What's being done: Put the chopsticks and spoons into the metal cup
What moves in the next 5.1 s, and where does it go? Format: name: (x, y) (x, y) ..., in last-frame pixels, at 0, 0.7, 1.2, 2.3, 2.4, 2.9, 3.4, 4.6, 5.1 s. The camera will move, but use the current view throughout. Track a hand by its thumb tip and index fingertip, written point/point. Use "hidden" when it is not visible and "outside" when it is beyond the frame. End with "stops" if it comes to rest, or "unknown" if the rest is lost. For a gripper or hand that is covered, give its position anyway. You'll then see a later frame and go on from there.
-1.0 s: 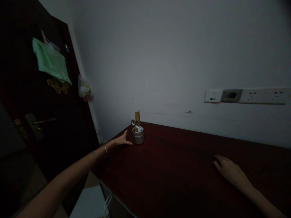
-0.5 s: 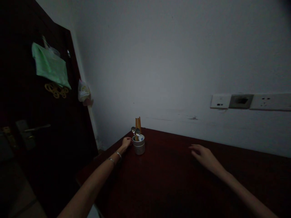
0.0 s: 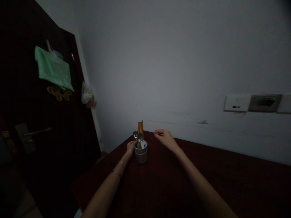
white ceramic spoon: (144, 145) (143, 146) (142, 145) (146, 129) (146, 129) (144, 132) (143, 126) (156, 137) (156, 139)
left hand: (138, 142)/(137, 143) (137, 143)/(138, 143) (137, 143)/(138, 143) (123, 135)/(124, 135) (118, 130)/(119, 130) (146, 132)/(143, 135) (147, 127)/(143, 132) (130, 128)/(131, 131) (132, 132)/(132, 132)
right hand: (155, 134)/(152, 134) (144, 140)/(146, 142) (143, 141)/(143, 142) (150, 122)/(148, 122) (150, 121)/(149, 120) (148, 122)/(146, 122) (147, 121)/(148, 117) (157, 138)/(157, 141) (157, 141)/(157, 143)

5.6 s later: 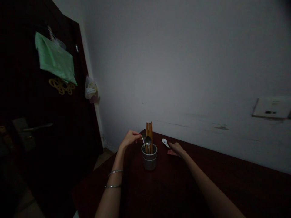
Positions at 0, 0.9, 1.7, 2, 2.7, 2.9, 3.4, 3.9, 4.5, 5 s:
long thin metal spoon: (145, 144) (146, 142) (141, 134) (140, 134) (157, 139) (160, 137) (178, 150) (176, 150) (176, 144) (170, 140)
left hand: (142, 136)/(142, 139) (145, 135)/(145, 137) (137, 120)/(137, 120) (135, 115)/(134, 116) (150, 119)/(149, 121) (152, 119)/(149, 120) (134, 125)/(137, 127) (134, 131)/(137, 132) (135, 134)/(137, 135) (135, 135)/(137, 136)
right hand: (168, 143)/(168, 147) (152, 155)/(155, 142) (147, 158)/(152, 141) (149, 162)/(153, 142) (153, 147)/(154, 147) (157, 143)/(157, 145) (177, 151)/(179, 156) (180, 153)/(180, 155) (180, 147)/(180, 148) (174, 141)/(174, 141)

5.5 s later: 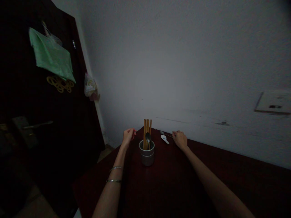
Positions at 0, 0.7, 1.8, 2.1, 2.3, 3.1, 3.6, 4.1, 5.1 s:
large metal spoon: (148, 141) (149, 140) (156, 130) (172, 145) (170, 159) (164, 158) (165, 161) stops
wooden chopstick: hidden hidden hidden hidden hidden hidden (145, 133) (142, 129) (151, 125)
wooden chopstick: hidden hidden hidden hidden hidden hidden (146, 133) (143, 129) (155, 125)
left hand: (134, 129)/(136, 132) (148, 135)/(148, 135) (149, 116)/(148, 115) (143, 122)/(140, 121) (146, 128)/(144, 128) (149, 134)/(149, 137) (148, 133)/(149, 135) (146, 126)/(146, 128) (153, 114)/(154, 115)
right hand: (173, 134)/(173, 133) (160, 139)/(157, 137) (158, 136)/(156, 139) (170, 149)/(171, 150) (168, 163)/(171, 163) (162, 157)/(166, 160) (148, 141)/(148, 138) (148, 143)/(148, 139) (153, 131)/(150, 130)

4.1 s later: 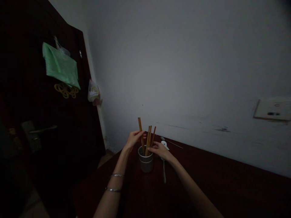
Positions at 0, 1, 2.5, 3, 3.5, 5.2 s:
wooden chopstick: (141, 134) (149, 132) hidden hidden (138, 151) (138, 151)
wooden chopstick: (142, 134) (152, 132) (154, 152) stops
darker wooden chopstick: (153, 139) (153, 139) (153, 139) (153, 139) (153, 139) (177, 142)
left hand: (145, 132)/(145, 133) (150, 121)/(152, 122) unknown
right hand: (147, 149)/(147, 145) (150, 138)/(148, 136) (153, 149)/(153, 147) (156, 139)/(154, 137) (148, 139)/(151, 138) (176, 131)/(178, 134)

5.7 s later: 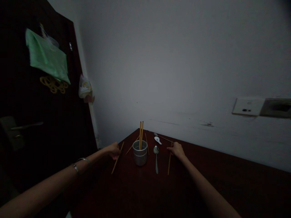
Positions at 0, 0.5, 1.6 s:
wooden chopstick: (118, 158) (120, 164) (119, 171)
darker wooden chopstick: (170, 159) (169, 159) (172, 165)
left hand: (121, 154)/(119, 156) (122, 161)/(120, 163) (142, 135)/(142, 137)
right hand: (169, 147)/(171, 149) (169, 147)/(170, 148) (144, 132)/(144, 132)

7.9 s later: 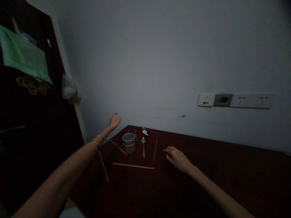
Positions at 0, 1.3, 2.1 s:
left hand: (120, 118)/(117, 114) (178, 154)/(172, 145) (178, 153)/(173, 148)
right hand: (167, 154)/(163, 152) (234, 178)/(230, 170) (235, 178)/(230, 170)

